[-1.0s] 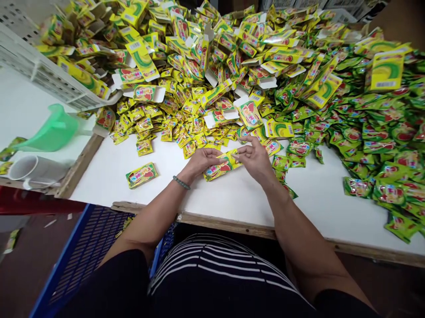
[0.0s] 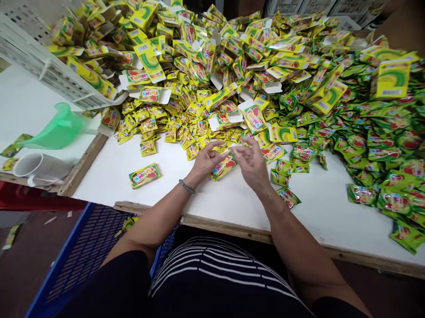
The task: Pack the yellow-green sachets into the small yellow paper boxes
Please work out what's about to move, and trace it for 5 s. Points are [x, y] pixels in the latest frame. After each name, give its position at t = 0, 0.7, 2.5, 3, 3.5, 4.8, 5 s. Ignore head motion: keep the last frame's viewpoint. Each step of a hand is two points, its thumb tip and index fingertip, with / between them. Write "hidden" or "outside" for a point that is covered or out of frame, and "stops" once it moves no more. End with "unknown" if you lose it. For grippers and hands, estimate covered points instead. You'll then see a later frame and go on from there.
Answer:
small yellow paper box: [224, 166] [220, 165] [138, 179] stops
small yellow paper box: [273, 153] [273, 153] [273, 153] [273, 153] [273, 153] [232, 152] [229, 149]
bunch of yellow-green sachets: hidden hidden [252, 174] [249, 167] [245, 160] [249, 162] [246, 164]
left hand: [231, 155]/[225, 145] [230, 159]/[220, 147] [205, 150]/[198, 156] [226, 157]/[219, 148] [239, 161]/[232, 150] [235, 153]/[225, 152] [231, 150]/[221, 148]
right hand: [237, 151]/[241, 139] [229, 156]/[226, 152] [251, 178]/[254, 176] unknown

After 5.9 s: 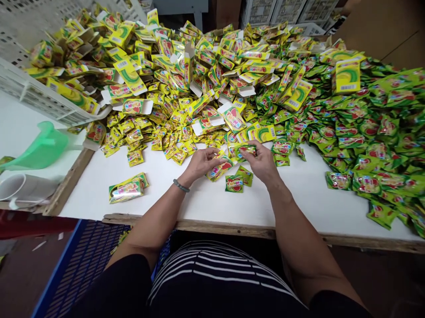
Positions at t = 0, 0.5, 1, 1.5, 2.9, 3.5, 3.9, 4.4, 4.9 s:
small yellow paper box: [220, 168] [222, 170] [221, 169] [221, 171] [220, 168] [217, 170] [196, 174] [162, 181] [132, 186]
bunch of yellow-green sachets: hidden hidden hidden hidden hidden hidden [238, 171] [236, 173] [245, 158]
left hand: [228, 162]/[221, 157] [231, 161]/[228, 159] [230, 161]/[227, 155] [232, 163]/[228, 155] [226, 156]/[224, 151] [227, 156]/[225, 151] [212, 164]/[208, 159] [173, 156]/[163, 153] [222, 145]/[210, 150]
right hand: [240, 150]/[244, 146] [232, 153]/[239, 152] [233, 154]/[235, 157] [231, 154]/[222, 155] [232, 159]/[227, 160] [229, 163]/[221, 158] [227, 176]/[226, 170] [232, 172]/[234, 172] [243, 156]/[243, 153]

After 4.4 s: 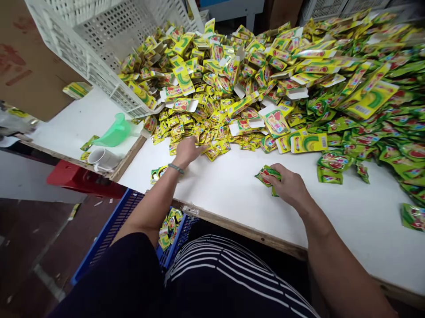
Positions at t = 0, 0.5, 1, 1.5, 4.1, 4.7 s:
small yellow paper box: [196, 168] [171, 168] stops
bunch of yellow-green sachets: [268, 176] [283, 161] [275, 161] [272, 164] [291, 157] [310, 156]
left hand: [206, 149]/[198, 146] [258, 144]/[244, 147] [278, 156]/[269, 160] [277, 167]/[269, 161] unknown
right hand: [264, 174]/[266, 174] [281, 158]/[280, 156] [277, 158]/[276, 158] [271, 165]/[276, 160] [290, 153]/[292, 149] [299, 154]/[304, 149]

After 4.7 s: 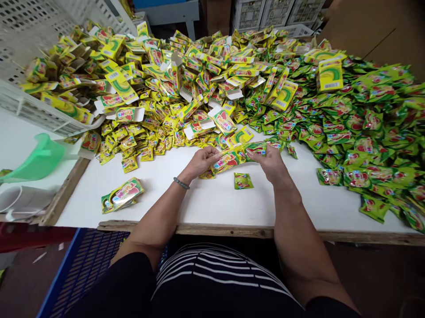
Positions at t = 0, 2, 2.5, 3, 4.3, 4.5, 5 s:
small yellow paper box: [228, 161] [218, 163] [221, 165] [221, 165] [167, 184] stops
yellow-green sachet: [243, 181] [243, 181] [243, 181] [243, 181] [237, 167] [242, 158] [236, 161]
left hand: [225, 156]/[219, 159] [231, 158]/[226, 146] [233, 162]/[223, 148] [230, 156]/[227, 148] [225, 169]/[219, 166] [231, 158]/[224, 159] [233, 164]/[227, 164]
right hand: [246, 151]/[249, 146] [230, 158]/[228, 158] [231, 155]/[227, 152] [235, 157]/[231, 153] [234, 164]/[241, 166] [241, 155]/[247, 153] [235, 157]/[239, 155]

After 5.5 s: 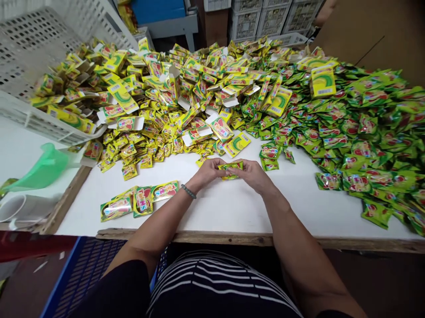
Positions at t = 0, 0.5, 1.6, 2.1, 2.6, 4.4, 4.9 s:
yellow-green sachet: [232, 170] [275, 150] [253, 157] [230, 165] [249, 158] [230, 164] hidden
small yellow paper box: [236, 144] [242, 138] [227, 158] [216, 151] hidden [219, 176] [221, 176]
left hand: [233, 172]/[227, 167] [247, 156]/[243, 139] [223, 162]/[214, 151] [222, 156]/[206, 159] unknown
right hand: [228, 167]/[230, 166] [272, 144]/[274, 144] [245, 157]/[247, 153] [228, 165]/[233, 163] [245, 158]/[249, 155] [237, 163]/[245, 154] [230, 168]/[232, 159]

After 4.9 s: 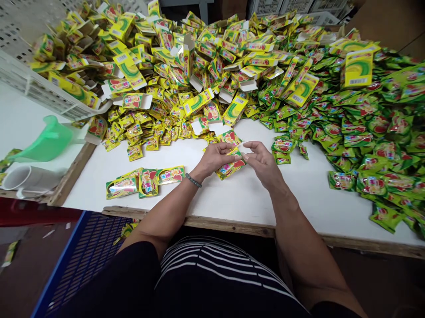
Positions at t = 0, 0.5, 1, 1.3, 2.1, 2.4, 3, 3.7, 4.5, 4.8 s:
small yellow paper box: [230, 164] [231, 159] [231, 159] [231, 161] [230, 161] [229, 162] [229, 159] [224, 162] [175, 184] [175, 184]
small yellow paper box: [230, 139] [230, 139] [230, 139] [230, 139] [230, 139] [230, 139] [230, 139] [230, 139] [239, 138] [225, 163]
left hand: [244, 160]/[237, 152] [242, 151]/[234, 143] [242, 155]/[232, 142] [240, 151]/[228, 142] [240, 151]/[236, 148] [239, 151]/[235, 144] [237, 147]/[234, 142] [236, 148]/[229, 144] [198, 152]/[193, 150] [210, 151]/[208, 147]
right hand: [240, 156]/[242, 148] [238, 153]/[237, 153] [239, 153]/[241, 141] [240, 151]/[236, 149] [241, 151]/[238, 149] [242, 152]/[240, 149] [241, 153]/[236, 150] [242, 150]/[240, 136] [236, 149]/[246, 133] [234, 171]/[235, 161]

